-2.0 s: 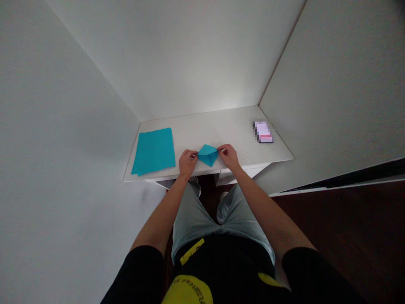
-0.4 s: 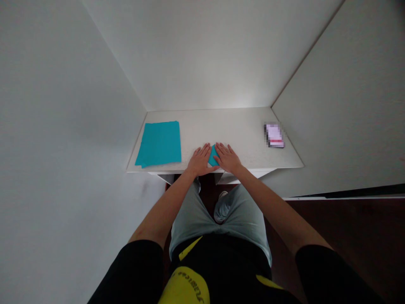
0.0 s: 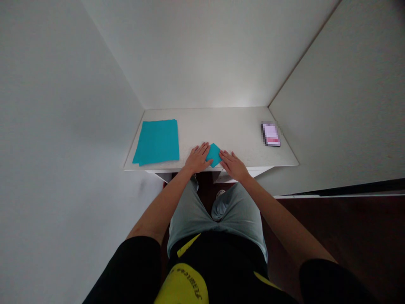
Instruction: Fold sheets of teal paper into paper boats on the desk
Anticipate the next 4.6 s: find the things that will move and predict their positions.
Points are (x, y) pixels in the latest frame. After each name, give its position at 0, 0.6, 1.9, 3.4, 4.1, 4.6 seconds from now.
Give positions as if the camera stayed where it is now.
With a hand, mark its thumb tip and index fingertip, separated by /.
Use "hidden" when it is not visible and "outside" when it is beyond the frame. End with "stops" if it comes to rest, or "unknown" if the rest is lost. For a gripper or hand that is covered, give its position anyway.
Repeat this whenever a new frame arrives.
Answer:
left hand: (212, 160)/(212, 146) (209, 165)/(211, 159) (209, 159)/(211, 151) (216, 170)/(217, 153) (208, 151)/(205, 154) (206, 157)/(212, 156)
right hand: (220, 163)/(216, 154) (221, 167)/(219, 159) (227, 159)/(221, 156) (223, 168)/(226, 152) (221, 149)/(221, 150) (230, 154)/(223, 153)

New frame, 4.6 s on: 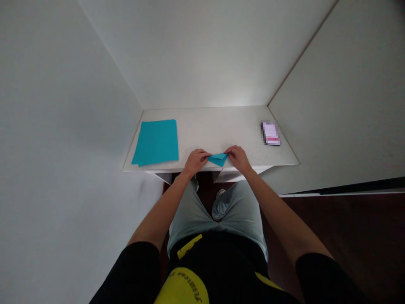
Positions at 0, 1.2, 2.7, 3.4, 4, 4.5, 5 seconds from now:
left hand: (206, 158)/(211, 156) (215, 167)/(213, 158) (215, 153)/(215, 153) (218, 160)/(215, 152) (211, 157)/(212, 147) (205, 157)/(209, 154) (211, 161)/(210, 157)
right hand: (230, 154)/(223, 153) (226, 161)/(226, 150) (217, 157)/(216, 152) (218, 156)/(217, 153) (218, 155)/(214, 147) (221, 156)/(215, 153) (214, 162)/(214, 156)

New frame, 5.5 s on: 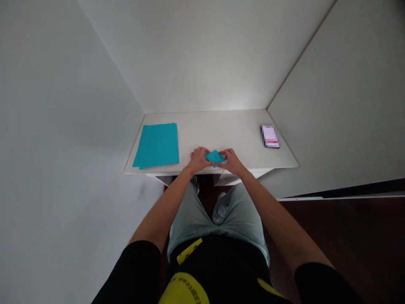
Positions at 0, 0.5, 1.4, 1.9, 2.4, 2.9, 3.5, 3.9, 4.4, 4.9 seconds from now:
teal folded paper boat: (215, 157) (213, 158) (216, 152) (215, 146) (214, 149) stops
left hand: (213, 164)/(209, 153) (212, 151)/(212, 152) (210, 149)/(208, 150) (201, 142)/(198, 146) (214, 157)/(210, 153) (211, 154)/(208, 151) (198, 149)/(195, 147) (219, 171)/(218, 156) (214, 169)/(207, 151) (207, 163)/(197, 144)
right hand: (214, 165)/(218, 154) (218, 156)/(219, 157) (224, 149)/(224, 153) (231, 147)/(232, 150) (227, 149)/(230, 152) (216, 156)/(220, 156) (222, 151)/(220, 157) (225, 152)/(227, 150) (217, 161)/(218, 150) (225, 153)/(231, 142)

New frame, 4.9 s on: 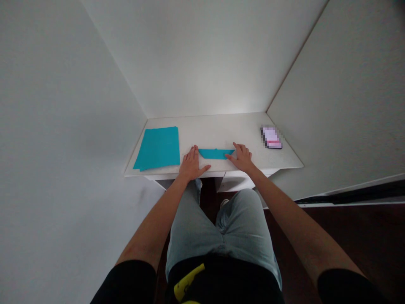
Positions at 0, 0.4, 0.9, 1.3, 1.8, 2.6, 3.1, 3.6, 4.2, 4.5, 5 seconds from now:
teal folded paper boat: (216, 154) (220, 152) (241, 139) (253, 140) stops
teal paper sheet: (159, 147) (159, 147) (159, 147) (159, 147) (159, 147) (159, 149) (180, 138) (209, 168) (208, 156) stops
left hand: (209, 164)/(198, 146) (209, 164)/(197, 146) (209, 164)/(200, 148) (209, 164)/(201, 148) (207, 164)/(199, 148) (170, 158)/(171, 156) (144, 133)/(145, 137) (189, 175)/(177, 173) (203, 175)/(190, 158) (205, 164)/(206, 155) (201, 162)/(204, 153)
right hand: (227, 154)/(232, 144) (224, 161)/(225, 159) (249, 148)/(247, 146) (248, 142)/(252, 135) unknown

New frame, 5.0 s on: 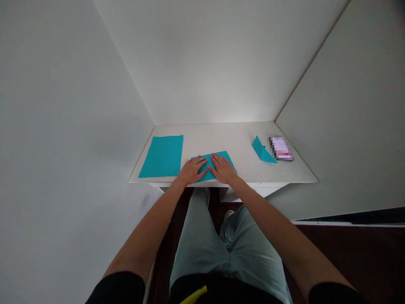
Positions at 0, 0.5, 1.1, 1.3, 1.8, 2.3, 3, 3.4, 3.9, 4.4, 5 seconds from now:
teal paper sheet: (211, 165) (214, 165) (216, 164) (216, 164) (219, 163) (221, 169) (224, 166) (220, 162) (222, 173) stops
left hand: (206, 171)/(209, 162) (205, 169)/(206, 160) (216, 170)/(217, 162) (216, 172)/(217, 162) (218, 174)/(219, 163) (214, 179)/(218, 174) (223, 173)/(221, 166) (214, 167)/(216, 161) (216, 173)/(222, 172) (217, 175)/(220, 172) (215, 171)/(222, 166)
right hand: (208, 167)/(209, 156) (222, 174)/(220, 161) (225, 172)/(225, 170) (224, 167)/(225, 162) (225, 180)/(226, 167) (229, 169)/(235, 159) (229, 170)/(233, 160) (227, 175)/(227, 165) (226, 178)/(226, 165) (230, 173)/(231, 159) (230, 174)/(226, 168)

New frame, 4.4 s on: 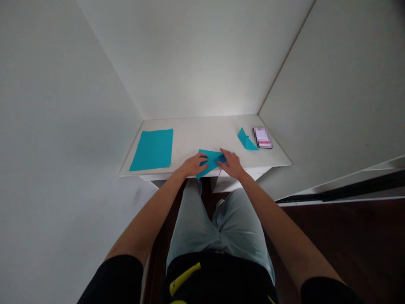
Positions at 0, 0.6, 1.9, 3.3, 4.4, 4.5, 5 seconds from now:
teal paper sheet: (211, 160) (211, 160) (209, 158) (214, 162) (206, 154) stops
left hand: (206, 165)/(209, 162) (205, 161)/(211, 156) (203, 173)/(202, 159) (203, 161)/(209, 154) (218, 164)/(217, 164) stops
right hand: (219, 162)/(219, 150) (218, 163)/(215, 158) (216, 165)/(218, 154) (226, 158)/(222, 155) (221, 159)/(221, 151) stops

